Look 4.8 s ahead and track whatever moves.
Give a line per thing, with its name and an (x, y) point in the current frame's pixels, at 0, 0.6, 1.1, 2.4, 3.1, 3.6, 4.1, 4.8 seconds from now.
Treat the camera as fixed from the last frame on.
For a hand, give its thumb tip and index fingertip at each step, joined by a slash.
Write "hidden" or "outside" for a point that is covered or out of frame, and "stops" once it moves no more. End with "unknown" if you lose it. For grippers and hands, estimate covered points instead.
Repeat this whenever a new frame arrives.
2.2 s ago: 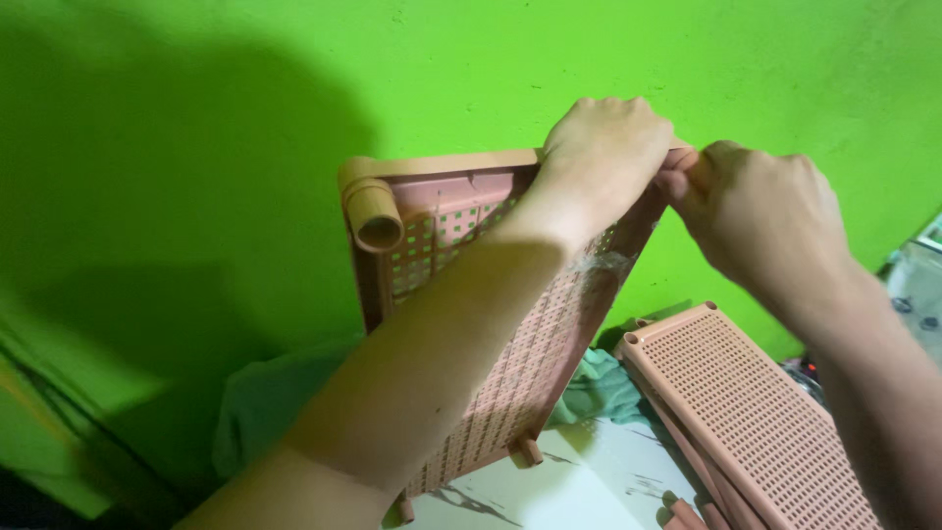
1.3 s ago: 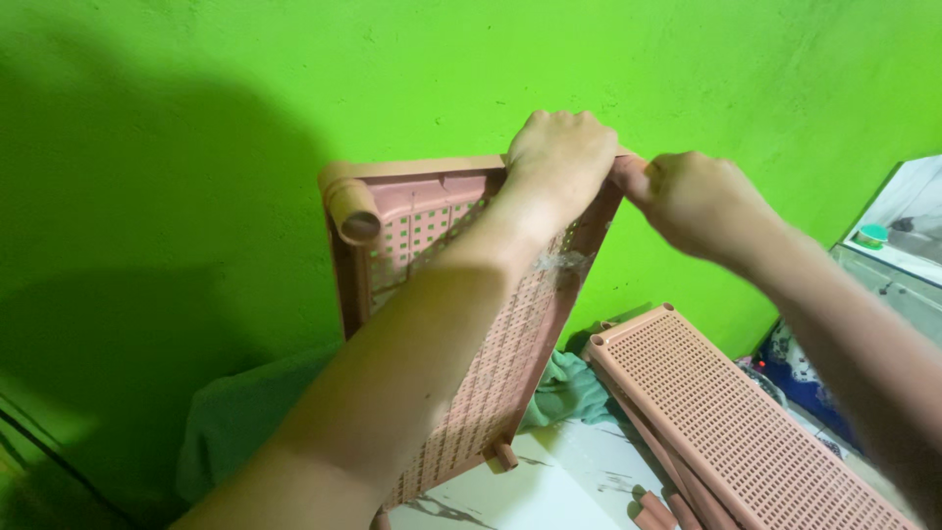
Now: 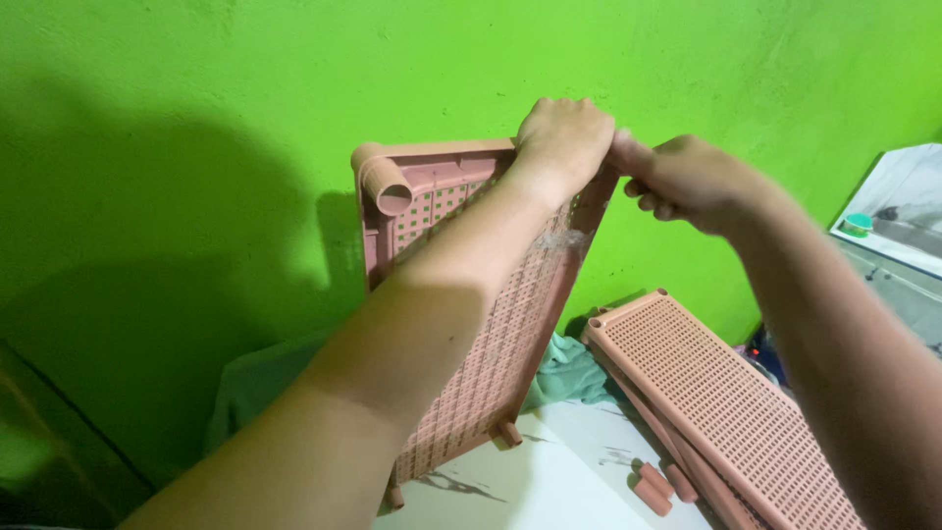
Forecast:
pink perforated plastic shelf tray: (478, 317) (483, 312) (451, 324) (467, 301) (689, 461) outside outside outside
short pink plastic leg tube: (627, 153) (630, 157) (597, 145) (636, 170) (844, 440) hidden hidden hidden
left hand: (589, 136)/(575, 146) (600, 143)/(583, 147) (573, 144)/(542, 146) (607, 157)/(593, 170) (778, 432)/(756, 397) outside outside outside
right hand: (623, 135)/(629, 191) (614, 153)/(652, 191) (677, 133)/(665, 179) (635, 432)/(634, 451) (616, 474)/(610, 450) (620, 510)/(623, 471) outside outside/(812, 524)

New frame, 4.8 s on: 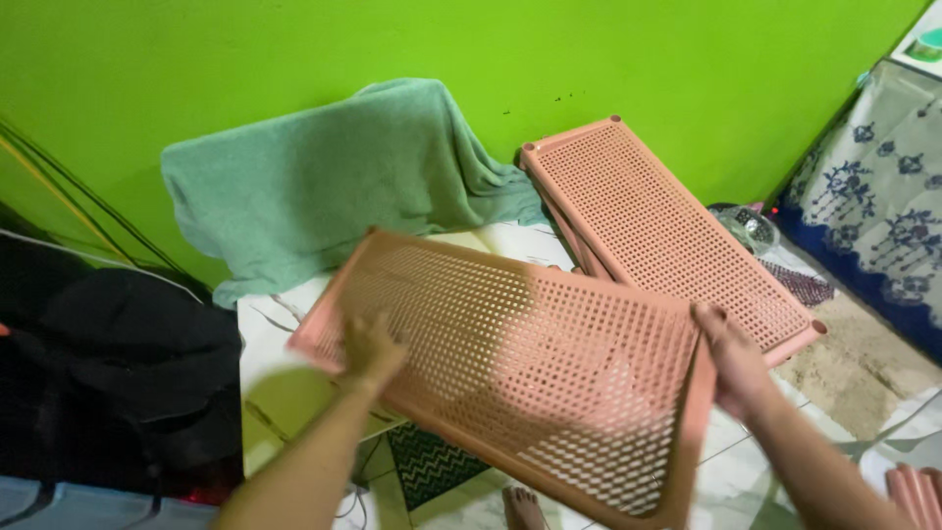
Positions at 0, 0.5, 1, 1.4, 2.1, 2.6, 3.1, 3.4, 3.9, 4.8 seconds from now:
pink perforated plastic shelf tray: (515, 361) (489, 336) (443, 306) (433, 294) (433, 303) (434, 288) (435, 316) (434, 304) (431, 279) (448, 296)
left hand: (404, 336)/(382, 310) (259, 355)/(230, 342) (227, 333)/(206, 325) (259, 300)/(245, 292) (284, 313)/(269, 300) (336, 283)/(330, 273) (404, 275)/(400, 281) (398, 263)/(395, 273) (376, 244)/(368, 254) (359, 335)/(354, 333)
right hand: (701, 308)/(684, 311) (601, 199)/(593, 215) (530, 208)/(535, 213) (531, 216)/(537, 220) (521, 235)/(530, 238) (526, 231)/(536, 230) (510, 346)/(500, 369) (507, 332)/(504, 349) (522, 272)/(520, 287) (509, 261)/(514, 253)

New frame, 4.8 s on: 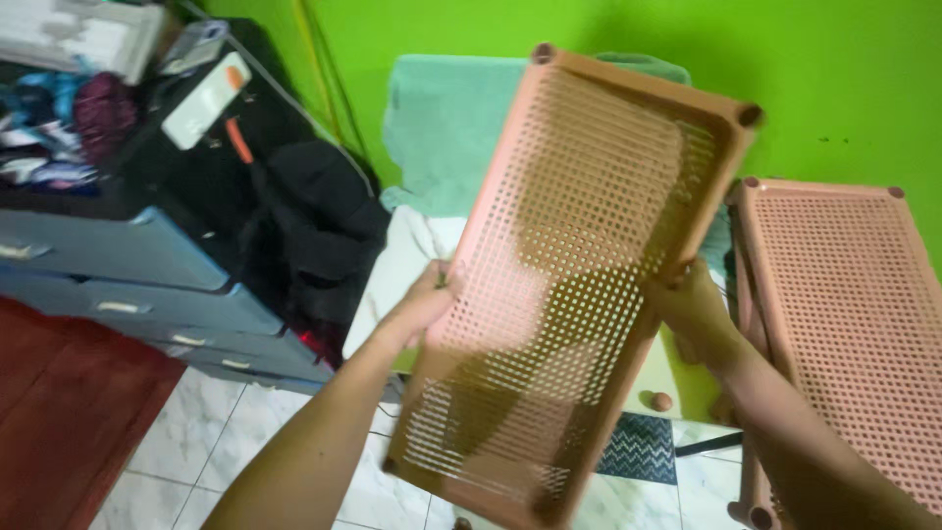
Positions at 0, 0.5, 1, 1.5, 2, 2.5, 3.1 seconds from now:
pink perforated plastic shelf tray: (559, 287) (500, 341) (530, 289) (549, 276) (549, 266) (531, 260) (506, 270)
left hand: (461, 277)/(459, 271) (442, 388)/(457, 360) (501, 335)/(510, 328) (519, 332)/(530, 334) (524, 322)/(531, 364) (520, 261)/(518, 255) (616, 351)/(636, 321)
right hand: (647, 279)/(658, 272) (559, 237)/(562, 214) (545, 212)/(541, 200) (527, 215)/(520, 205) (537, 215)/(532, 209) (664, 254)/(665, 251) (672, 344)/(678, 328)

